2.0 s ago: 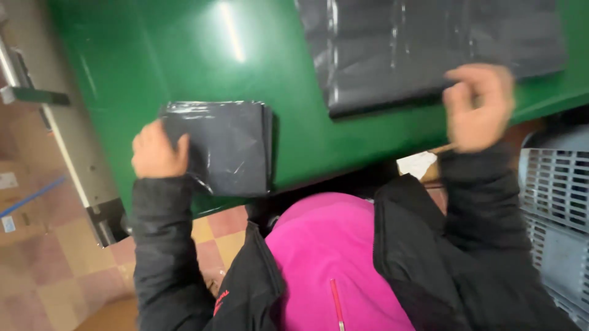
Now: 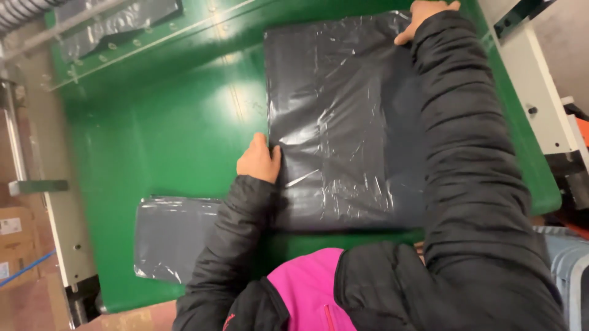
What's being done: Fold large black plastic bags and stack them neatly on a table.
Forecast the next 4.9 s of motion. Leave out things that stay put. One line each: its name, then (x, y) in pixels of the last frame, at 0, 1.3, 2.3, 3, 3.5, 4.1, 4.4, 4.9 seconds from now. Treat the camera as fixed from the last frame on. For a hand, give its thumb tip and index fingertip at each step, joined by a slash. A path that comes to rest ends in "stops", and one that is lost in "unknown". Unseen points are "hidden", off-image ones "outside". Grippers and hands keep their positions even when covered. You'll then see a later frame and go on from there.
black plastic bag: (179, 239) (179, 239) (179, 239) hidden hidden (261, 270) hidden hidden
black plastic bag: (354, 129) (388, 205) (408, 208) (183, 144) (182, 145) (268, 249) outside outside
left hand: (279, 148)/(266, 144) (316, 212)/(319, 205) (380, 160)/(371, 148) unknown
right hand: (395, 39)/(415, 10) (402, 257)/(409, 236) (418, 250)/(413, 229) (233, 157)/(245, 138) (212, 161)/(241, 127) (293, 244)/(310, 218) unknown

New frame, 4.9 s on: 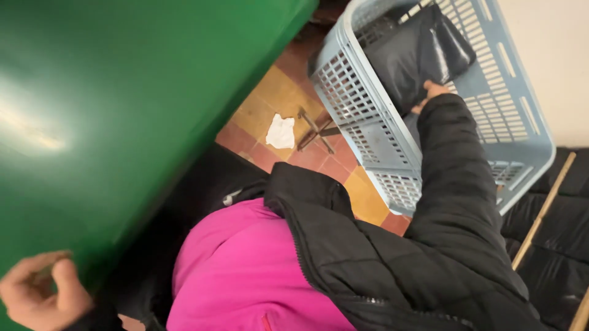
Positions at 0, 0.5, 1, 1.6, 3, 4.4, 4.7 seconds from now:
black plastic bag: (419, 57) (367, 77) stops
black plastic bag: hidden (119, 70) (133, 65) outside stops
left hand: (68, 270)/(58, 270) (106, 317)/(122, 304) outside outside outside outside outside
right hand: (435, 76)/(444, 82) (258, 135)/(251, 144) (254, 98)/(240, 91) outside outside outside outside

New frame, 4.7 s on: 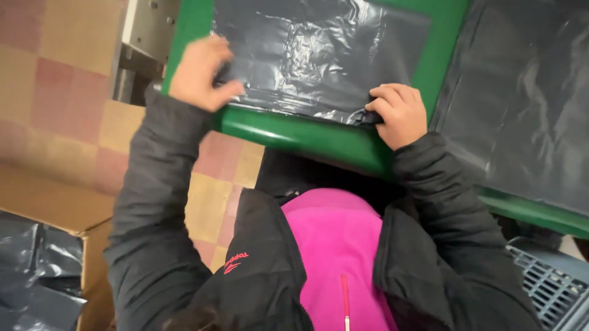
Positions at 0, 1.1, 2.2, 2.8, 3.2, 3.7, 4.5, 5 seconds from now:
black plastic bag: (318, 57) (320, 61) outside stops
black plastic bag: (525, 106) (525, 106) (526, 3) outside outside (556, 40) (557, 98) (552, 115)
left hand: (233, 75)/(220, 45) (252, 63)/(240, 59) outside outside (495, 25)/outside (443, 32)/(467, 7) (452, 147)/(447, 138) (503, 65)/(490, 71)
right hand: (381, 114)/(373, 107) (375, 115)/(363, 115) outside unknown

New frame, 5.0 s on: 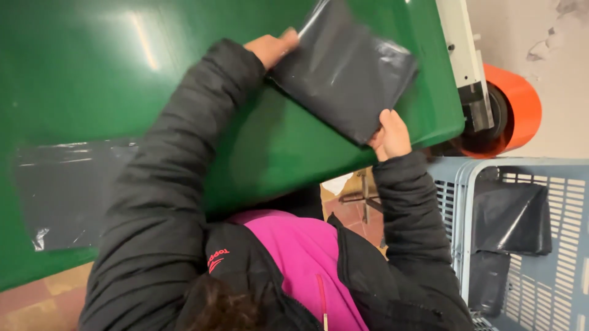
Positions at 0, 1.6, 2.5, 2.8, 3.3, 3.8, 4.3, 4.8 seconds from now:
black plastic bag: (345, 74) outside (529, 268) (513, 247) (513, 216) outside outside hidden
black plastic bag: hidden hidden hidden hidden hidden (99, 67) (99, 144) (104, 39)
black plastic bag: hidden hidden hidden hidden hidden (350, 52) (359, 72) (364, 10)
right hand: (384, 111)/(375, 102) (147, 90)/(155, 50) (580, 280)/(586, 276) (499, 261)/(502, 264) (491, 235)/(489, 238) (361, 184)/(350, 188) (404, 195)/(408, 180) (239, 29)/(246, 58)

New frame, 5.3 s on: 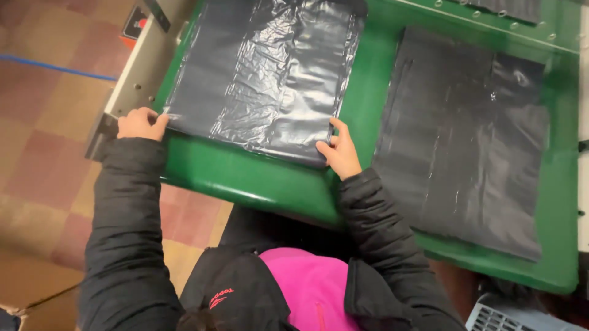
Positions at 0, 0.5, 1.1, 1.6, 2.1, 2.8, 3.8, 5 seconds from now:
black plastic bag: (267, 74) (279, 99) (285, 102) (288, 108) (273, 112) (228, 140) (205, 159) (308, 189)
black plastic bag: (465, 138) (465, 138) (465, 138) (465, 138) (465, 138) (465, 138) (465, 138) (441, 110)
left hand: (166, 118)/(154, 119) (184, 142)/(176, 139) (190, 148)/(184, 142) (263, 119)/(258, 100) (221, 49)/(252, 64) (171, 163)/(160, 135) (167, 140)/(151, 138) (365, 27)/(364, 16)
right hand: (319, 142)/(331, 119) (355, 146)/(356, 117) (375, 78)/(391, 63) (357, 56)/(374, 34) unknown

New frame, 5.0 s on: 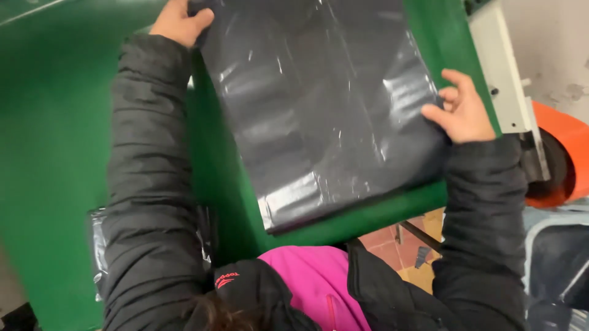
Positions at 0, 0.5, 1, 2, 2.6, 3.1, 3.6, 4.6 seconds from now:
black plastic bag: (322, 101) (303, 98) (328, 120) (385, 182) (390, 180) (387, 181) (191, 206) (231, 214)
left hand: (214, 21)/(213, 6) (269, 83)/(259, 47) (302, 145)/(307, 104) (312, 206)/(309, 191) (340, 119)/(340, 149) (358, 136)/(351, 122) unknown
right hand: (425, 112)/(443, 74) outside (415, 45)/(424, 27) (401, 208)/(403, 187) (398, 215)/(392, 200) (406, 192)/(398, 180) (266, 204)/(277, 181) (238, 208)/(264, 167)

